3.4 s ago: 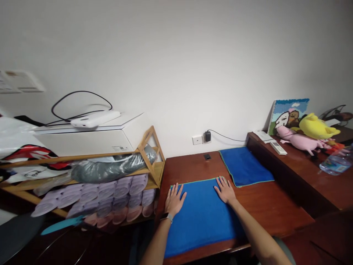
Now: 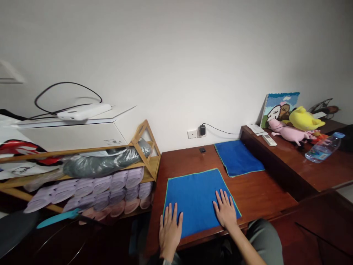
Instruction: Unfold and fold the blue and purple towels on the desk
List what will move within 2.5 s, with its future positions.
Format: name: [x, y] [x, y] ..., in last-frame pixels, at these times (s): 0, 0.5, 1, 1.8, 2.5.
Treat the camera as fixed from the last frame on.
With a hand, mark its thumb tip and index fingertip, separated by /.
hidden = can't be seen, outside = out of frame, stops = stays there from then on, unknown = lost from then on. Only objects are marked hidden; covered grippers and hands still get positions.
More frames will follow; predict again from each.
blue towel with green trim: [199, 201] [200, 210] [208, 208] [250, 185] [233, 160]
right hand: [213, 202]/[216, 191] [220, 200]/[217, 191] [241, 197]/[244, 200] [265, 153]/[261, 150] [236, 140]/[236, 134]

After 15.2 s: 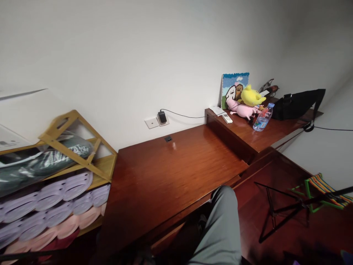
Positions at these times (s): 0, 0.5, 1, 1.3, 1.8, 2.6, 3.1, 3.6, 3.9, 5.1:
purple towel: hidden [276, 201] [145, 155] [133, 153] [143, 155] [149, 180] [147, 179] [148, 188] [148, 194] [166, 193]
plain blue towel: hidden [257, 188] [146, 148] [139, 149] stops

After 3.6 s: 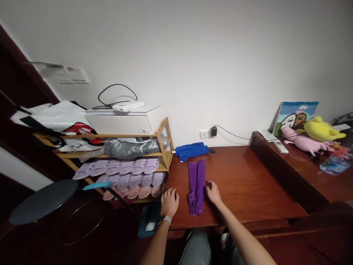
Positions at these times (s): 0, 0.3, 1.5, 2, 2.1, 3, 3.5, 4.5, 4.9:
purple towel: [195, 186] [195, 191] [211, 197] [216, 201] [216, 200] [214, 192] [213, 190] [216, 193] [218, 194]
left hand: [175, 194]/[176, 190] [177, 194]/[178, 191] [166, 212]/[168, 215] [185, 183]/[187, 179] [186, 181]/[187, 177] [186, 178]/[185, 171] [186, 170]/[185, 165] unknown

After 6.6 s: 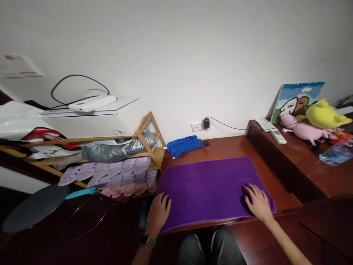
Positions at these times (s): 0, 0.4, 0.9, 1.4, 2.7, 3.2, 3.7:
purple towel: [212, 190] [213, 189] [211, 187] [206, 187] [205, 187] [203, 191] [207, 191]
left hand: [170, 200]/[170, 196] [183, 170]/[183, 168] [166, 166]/[169, 163] [162, 164]/[167, 161] [182, 188]/[190, 182] [154, 206]/[158, 195] [145, 220]/[144, 207]
right hand: [243, 195]/[241, 186] [192, 172]/[192, 168] [223, 158]/[221, 157] [247, 156]/[244, 156] [237, 183]/[229, 180] [265, 191]/[257, 185] [274, 200]/[267, 193]

